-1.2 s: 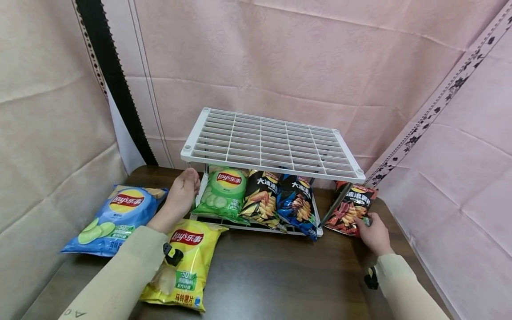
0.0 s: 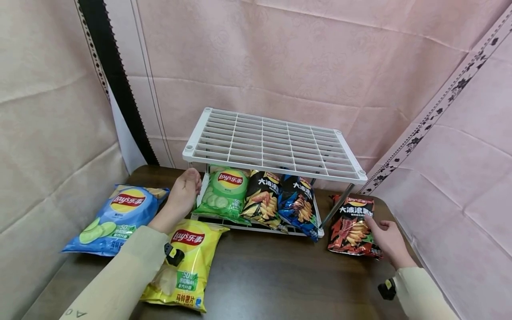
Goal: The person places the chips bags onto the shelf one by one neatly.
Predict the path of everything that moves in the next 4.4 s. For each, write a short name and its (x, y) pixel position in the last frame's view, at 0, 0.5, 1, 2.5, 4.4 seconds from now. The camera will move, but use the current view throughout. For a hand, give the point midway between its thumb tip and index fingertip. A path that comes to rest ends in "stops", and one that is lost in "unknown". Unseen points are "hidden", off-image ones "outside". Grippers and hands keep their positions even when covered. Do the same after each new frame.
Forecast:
red and black Lay's chips bag: (353, 226) (352, 226) (351, 227) (383, 219) hidden
right hand: (374, 220) (365, 219) (362, 223) (391, 217) unknown

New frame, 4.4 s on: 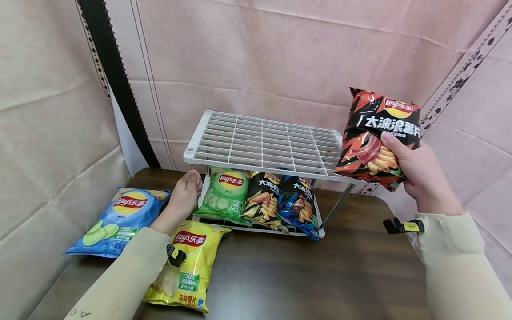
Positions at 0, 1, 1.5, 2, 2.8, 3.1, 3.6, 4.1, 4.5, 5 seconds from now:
left hand: (195, 179) (195, 179) (195, 179) (194, 179) (195, 179) (194, 179) (194, 180) (181, 199) (177, 217) (175, 233)

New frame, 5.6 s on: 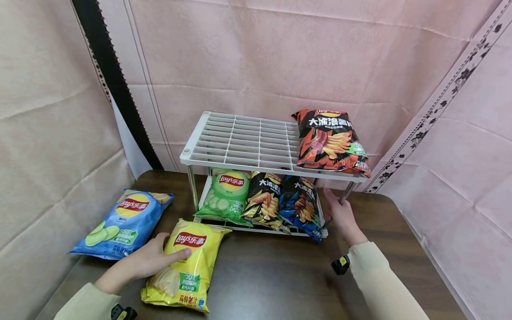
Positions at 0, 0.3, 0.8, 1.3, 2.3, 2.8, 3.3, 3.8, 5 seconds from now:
yellow Lay's chips bag: (185, 265) (185, 265) (186, 265) (188, 267) (191, 267) (198, 270) (204, 263) (215, 233) (232, 136)
left hand: (175, 243) (173, 250) (178, 252) (180, 252) (188, 252) (193, 252) (202, 242) (204, 215) (220, 128)

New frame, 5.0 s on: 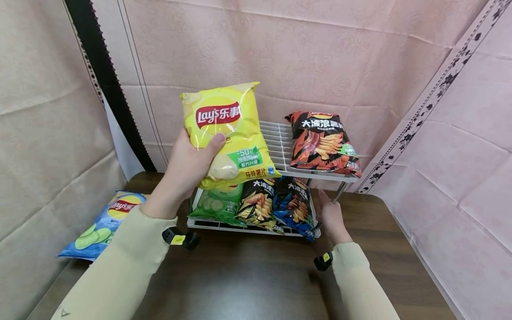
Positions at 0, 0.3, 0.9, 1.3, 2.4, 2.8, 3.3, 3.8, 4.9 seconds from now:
yellow Lay's chips bag: (227, 136) (238, 131) (245, 132) (245, 137) (255, 136) stops
left hand: (215, 128) (225, 122) (228, 118) (226, 120) (243, 135) (247, 135) (249, 134) (250, 134) (185, 138)

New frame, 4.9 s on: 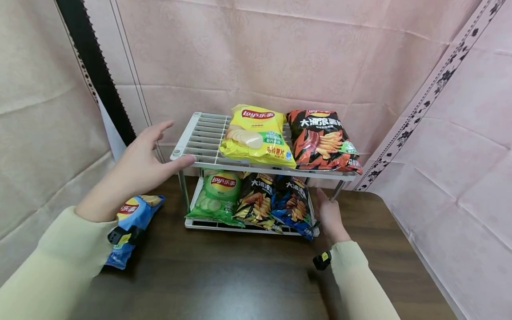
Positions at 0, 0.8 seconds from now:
left hand: (181, 139) (131, 179)

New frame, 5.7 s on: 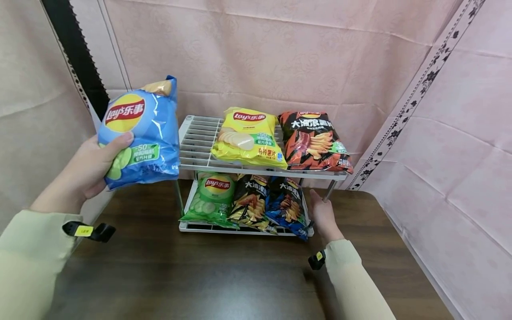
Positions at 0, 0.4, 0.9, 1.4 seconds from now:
light blue Lay's chips bag: (142, 135) (168, 122) (185, 126) (191, 129)
left hand: (128, 134) (153, 118) (170, 120) (175, 124)

